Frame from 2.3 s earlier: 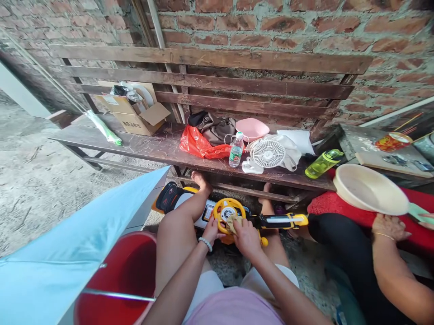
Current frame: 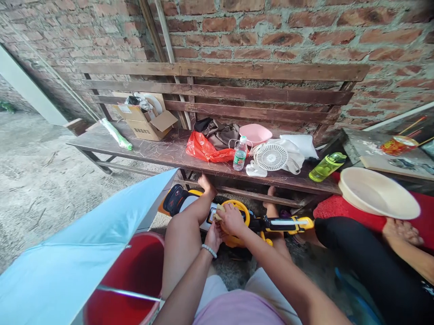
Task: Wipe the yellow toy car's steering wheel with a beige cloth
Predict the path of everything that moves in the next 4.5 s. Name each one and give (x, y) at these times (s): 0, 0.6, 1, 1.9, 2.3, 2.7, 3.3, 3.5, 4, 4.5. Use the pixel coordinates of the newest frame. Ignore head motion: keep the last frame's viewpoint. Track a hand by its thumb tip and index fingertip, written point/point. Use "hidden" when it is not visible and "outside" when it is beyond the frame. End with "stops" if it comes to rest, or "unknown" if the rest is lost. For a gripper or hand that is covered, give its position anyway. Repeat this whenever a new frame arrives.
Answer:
beige cloth: (220, 214) (243, 215) (232, 219) (239, 224) (237, 203) (237, 200) (224, 230) (232, 202) (221, 215) (237, 221)
right hand: (221, 218)/(218, 213) (245, 226)/(244, 217) (234, 227)/(230, 218) (247, 231)/(242, 227) (240, 206)/(237, 203) (239, 210)/(237, 204) (227, 241)/(225, 235) (233, 208)/(232, 200) (222, 226)/(222, 221) (243, 226)/(240, 223)

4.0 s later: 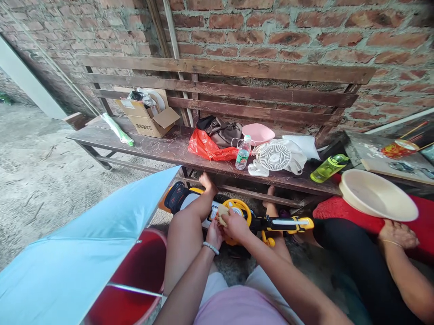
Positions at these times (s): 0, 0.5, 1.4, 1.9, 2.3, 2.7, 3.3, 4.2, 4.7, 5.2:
beige cloth: (223, 214) (239, 220) (245, 219) (223, 219) (223, 208) (236, 226) (240, 205) (269, 215) (298, 218) (274, 220)
left hand: (215, 219)/(222, 215) (220, 219)/(224, 217) (220, 217)/(224, 216) (218, 217)/(224, 215) (214, 218)/(223, 216) (224, 222)/(225, 216) (228, 222)/(226, 216) stops
right hand: (224, 225)/(223, 219) (245, 225)/(242, 222) (242, 228)/(245, 219) (224, 226)/(221, 216) (223, 219)/(224, 213) (239, 237)/(236, 228) (239, 211)/(240, 204) (269, 215)/(268, 213) (299, 219)/(301, 216) (276, 227)/(271, 218)

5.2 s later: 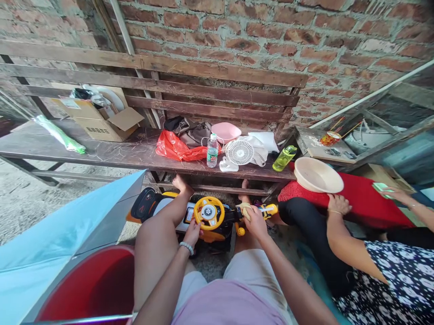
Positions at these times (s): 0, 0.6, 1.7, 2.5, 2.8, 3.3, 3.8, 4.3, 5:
beige cloth: (245, 210) (253, 209) (234, 208) (246, 201) (264, 202) (251, 221) (266, 218) (252, 225) (245, 207)
right hand: (247, 217)/(242, 209) (253, 215)/(250, 208) (237, 212)/(232, 205) (251, 204)/(249, 199) (263, 203)/(262, 196) (255, 228)/(249, 219) (265, 221)/(267, 213) (256, 227)/(246, 216) (243, 212)/(244, 210)

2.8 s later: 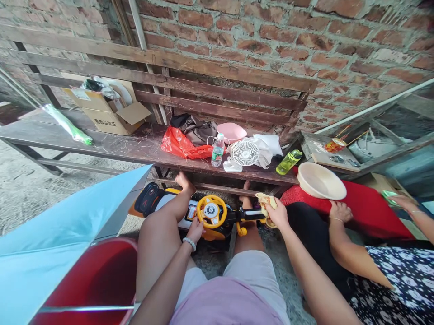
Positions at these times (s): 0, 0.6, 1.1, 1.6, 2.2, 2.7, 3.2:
beige cloth: (266, 204) (252, 223) (268, 220) (253, 226) (247, 208) (228, 208) (242, 222)
right hand: (265, 206)/(265, 199) (256, 230)/(250, 221) (266, 224)/(269, 216) (257, 228)/(248, 217) (245, 213)/(246, 211) (230, 216)/(225, 210) (227, 228)/(226, 227)

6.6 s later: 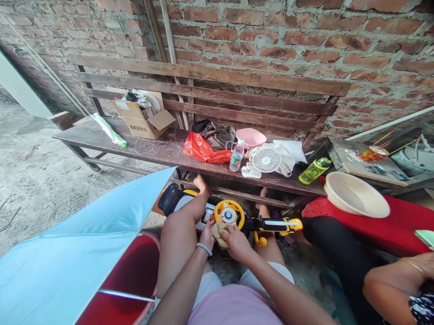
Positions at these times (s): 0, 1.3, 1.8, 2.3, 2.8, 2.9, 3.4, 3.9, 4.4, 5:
beige cloth: (219, 233) (223, 227) (225, 203) (226, 231) (232, 206) (238, 211) (228, 213) (216, 222) (232, 201) (232, 224)
left hand: (212, 215)/(218, 216) (217, 235)/(220, 217) (216, 238)/(218, 216) (217, 237)/(216, 214) (216, 238)/(219, 217) (216, 238)/(219, 217) (217, 237)/(220, 217) (213, 229)/(206, 209) (215, 237)/(220, 218) (215, 237)/(220, 219)
right hand: (226, 244)/(221, 239) (224, 236)/(221, 229) (227, 211)/(223, 206) (232, 243)/(227, 239) (236, 216)/(233, 207) (238, 225)/(238, 214) (229, 219)/(225, 209) (219, 236)/(215, 227) (239, 212)/(232, 206) (233, 241)/(230, 230)

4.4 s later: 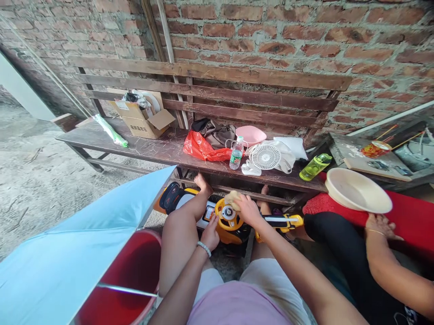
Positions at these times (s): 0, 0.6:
beige cloth: (232, 199) (232, 221)
right hand: (238, 209)/(232, 203) (233, 238)/(230, 227)

